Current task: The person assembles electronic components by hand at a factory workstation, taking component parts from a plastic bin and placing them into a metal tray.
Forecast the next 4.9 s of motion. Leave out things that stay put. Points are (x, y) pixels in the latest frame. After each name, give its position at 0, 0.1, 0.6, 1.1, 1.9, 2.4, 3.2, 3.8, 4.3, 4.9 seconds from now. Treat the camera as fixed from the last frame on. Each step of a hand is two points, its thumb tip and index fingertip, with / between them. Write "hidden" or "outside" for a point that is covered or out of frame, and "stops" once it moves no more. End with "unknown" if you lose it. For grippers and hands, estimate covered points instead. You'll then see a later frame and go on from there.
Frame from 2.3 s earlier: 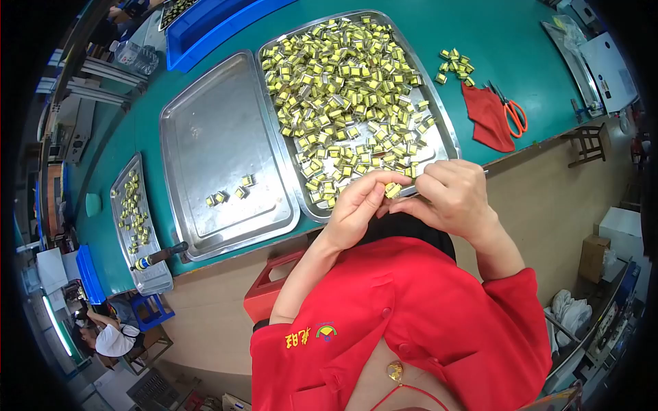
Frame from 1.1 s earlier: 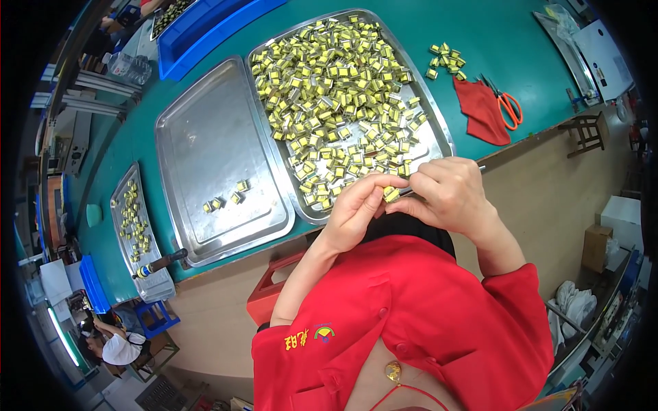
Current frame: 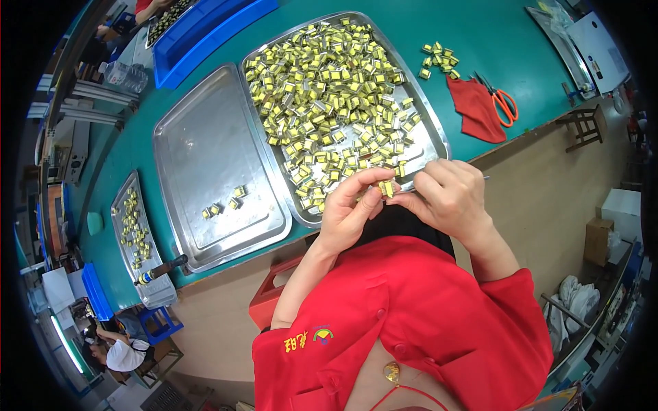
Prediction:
thin metal tool: (407, 186) (407, 186) (405, 188) (410, 181) (400, 189) (402, 188) (498, 191) (537, 194) (518, 180) (490, 148)
small yellow transformer: (387, 189) (386, 189) (386, 186) (389, 182) (386, 185) (386, 186) (441, 125) (468, 125) (471, 124) (385, 90)
left hand: (376, 190)/(386, 173) (376, 190)/(387, 174) (374, 187)/(389, 170) (383, 190)/(384, 174) (376, 193)/(380, 176) (378, 194)/(381, 178) (431, 127)/(442, 117) (465, 123)/(465, 119) (468, 123)/(468, 118) (384, 90)/(391, 81)
right hand: (393, 198)/(431, 193) (394, 199)/(431, 194) (399, 199)/(424, 193) (403, 194)/(419, 179) (388, 199)/(420, 195) (389, 199)/(424, 194) (503, 151)/(499, 139) (506, 166)/(501, 147) (512, 172)/(506, 151) (471, 149)/(475, 150)

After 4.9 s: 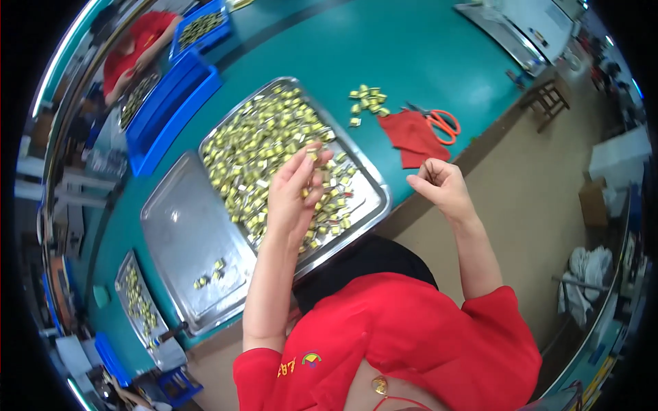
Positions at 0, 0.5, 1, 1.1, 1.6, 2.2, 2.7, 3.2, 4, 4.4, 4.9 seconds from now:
thin metal tool: (429, 174) (359, 164) (362, 217) (362, 218) (359, 216) (362, 223) (364, 181) (362, 173) (360, 214) (366, 214) (361, 221)
small yellow transformer: (311, 155) (293, 268) (309, 248) (310, 251) (310, 250) hidden hidden hidden hidden hidden hidden
small yellow transformer: hidden (356, 171) (334, 228) (335, 231) (332, 232) (330, 235) (310, 252) hidden hidden hidden hidden
small yellow transformer: hidden hidden hidden hidden hidden hidden hidden (347, 176) (334, 221) (334, 224) (332, 226)
left hand: (309, 157)/(318, 144) (287, 241)/(298, 245) (331, 242)/(326, 221) (332, 244)/(326, 224) (328, 245)/(324, 221) (328, 244)/(329, 221) (331, 248)/(326, 225) (304, 239)/(314, 220) (323, 227)/(330, 214) (326, 235)/(326, 219) (326, 235)/(326, 216)
right hand: (410, 181)/(414, 181) (362, 173)/(358, 160) (346, 238)/(338, 214) (345, 237)/(336, 216) (342, 241)/(334, 219) (342, 241)/(333, 224) (363, 185)/(352, 171) (366, 174)/(353, 165) (348, 224)/(329, 207) (345, 231)/(334, 212) (342, 236)/(327, 217)

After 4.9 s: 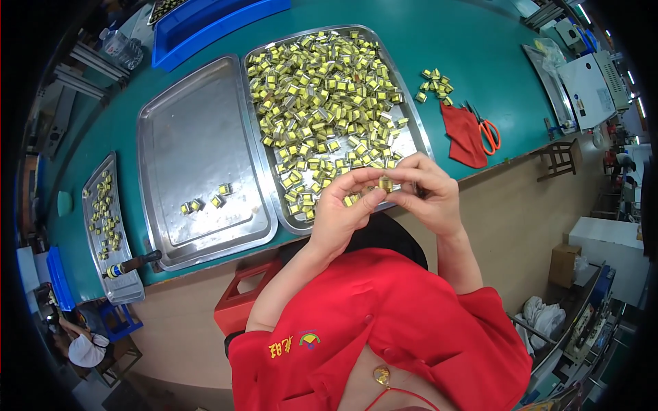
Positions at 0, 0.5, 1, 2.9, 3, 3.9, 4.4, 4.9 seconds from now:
thin metal tool: (419, 189) (422, 188) (421, 190) (393, 195) (393, 195) (393, 199) stops
small yellow transformer: (386, 184) (385, 188) (383, 190) (378, 193) (378, 193) (380, 197) stops
left hand: (376, 191)/(380, 172) (381, 200)/(385, 174) (381, 203)/(387, 176) (366, 199)/(377, 177) (366, 198)/(377, 177) (368, 203)/(379, 182) stops
right hand: (390, 197)/(388, 172) (394, 193)/(396, 180) (392, 195)/(394, 182) (380, 202)/(412, 199) (380, 202)/(412, 199) (381, 208)/(412, 203) stops

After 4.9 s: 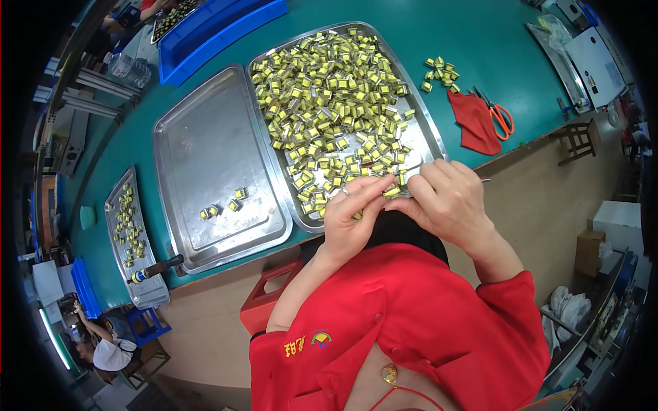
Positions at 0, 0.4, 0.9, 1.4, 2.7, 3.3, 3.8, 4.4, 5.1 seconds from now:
thin metal tool: (405, 193) (405, 193) (404, 193) (403, 193) (437, 178) (510, 175) (519, 187) (514, 196) (483, 158)
small yellow transformer: (392, 191) (393, 192) (391, 192) (391, 192) (392, 180) (471, 132) (469, 134) (468, 132) (455, 149)
left hand: (381, 196)/(390, 177) (380, 197)/(392, 178) (381, 197)/(389, 177) (380, 198)/(389, 179) (387, 190)/(394, 167) (465, 132)/(470, 125) (466, 133)/(465, 129) (465, 131)/(465, 128) (447, 157)/(459, 138)

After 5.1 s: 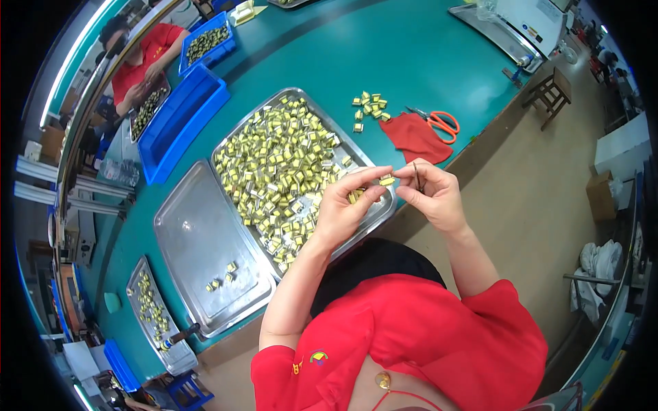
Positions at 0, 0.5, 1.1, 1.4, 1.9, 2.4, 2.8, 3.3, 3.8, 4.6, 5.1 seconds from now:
thin metal tool: (417, 178) (398, 199) (390, 208) (390, 184) (371, 180) (370, 203) (371, 215) (377, 207) (376, 215) (358, 212) (353, 226)
small yellow transformer: (387, 181) (370, 206) (359, 211) (337, 213) (310, 236) hidden hidden hidden hidden hidden hidden
small yellow transformer: hidden hidden hidden hidden (364, 187) (346, 214) (342, 218) (347, 218) (343, 223) stops
left hand: (382, 191)/(387, 169) (368, 218)/(372, 197) (361, 222)/(358, 201) (345, 221)/(335, 207) (335, 222)/(322, 210) (336, 224)/(338, 205) (342, 229)/(333, 211) (346, 232)/(333, 211) (337, 230)/(338, 208) (341, 232)/(335, 214) (339, 235)/(336, 219)
right hand: (398, 189)/(398, 175) (380, 209)/(379, 197) (374, 213)/(377, 202) (379, 192)/(384, 183) (370, 189)/(362, 177) (354, 222)/(344, 209) (351, 230)/(340, 210) (355, 227)/(347, 204) (354, 228)/(344, 210) (356, 228)/(354, 211) (343, 236)/(362, 218)

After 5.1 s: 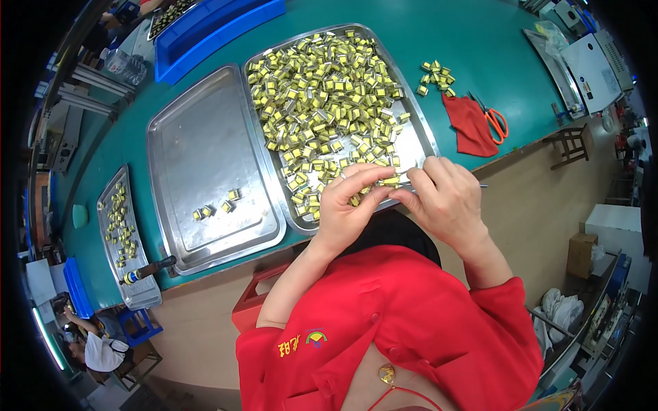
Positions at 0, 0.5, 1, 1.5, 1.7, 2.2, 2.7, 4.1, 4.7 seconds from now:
thin metal tool: (406, 185) (406, 187) (407, 188) (430, 179) (426, 182) (406, 185) (405, 187) (404, 189) (415, 181)
right hand: (394, 193)/(417, 180) (396, 195)/(424, 190) (396, 196)/(425, 191) (411, 190)/(426, 175) (407, 194)/(422, 178) (391, 198)/(419, 184) (391, 195)/(419, 186) (391, 197)/(419, 189) (397, 196)/(420, 182)

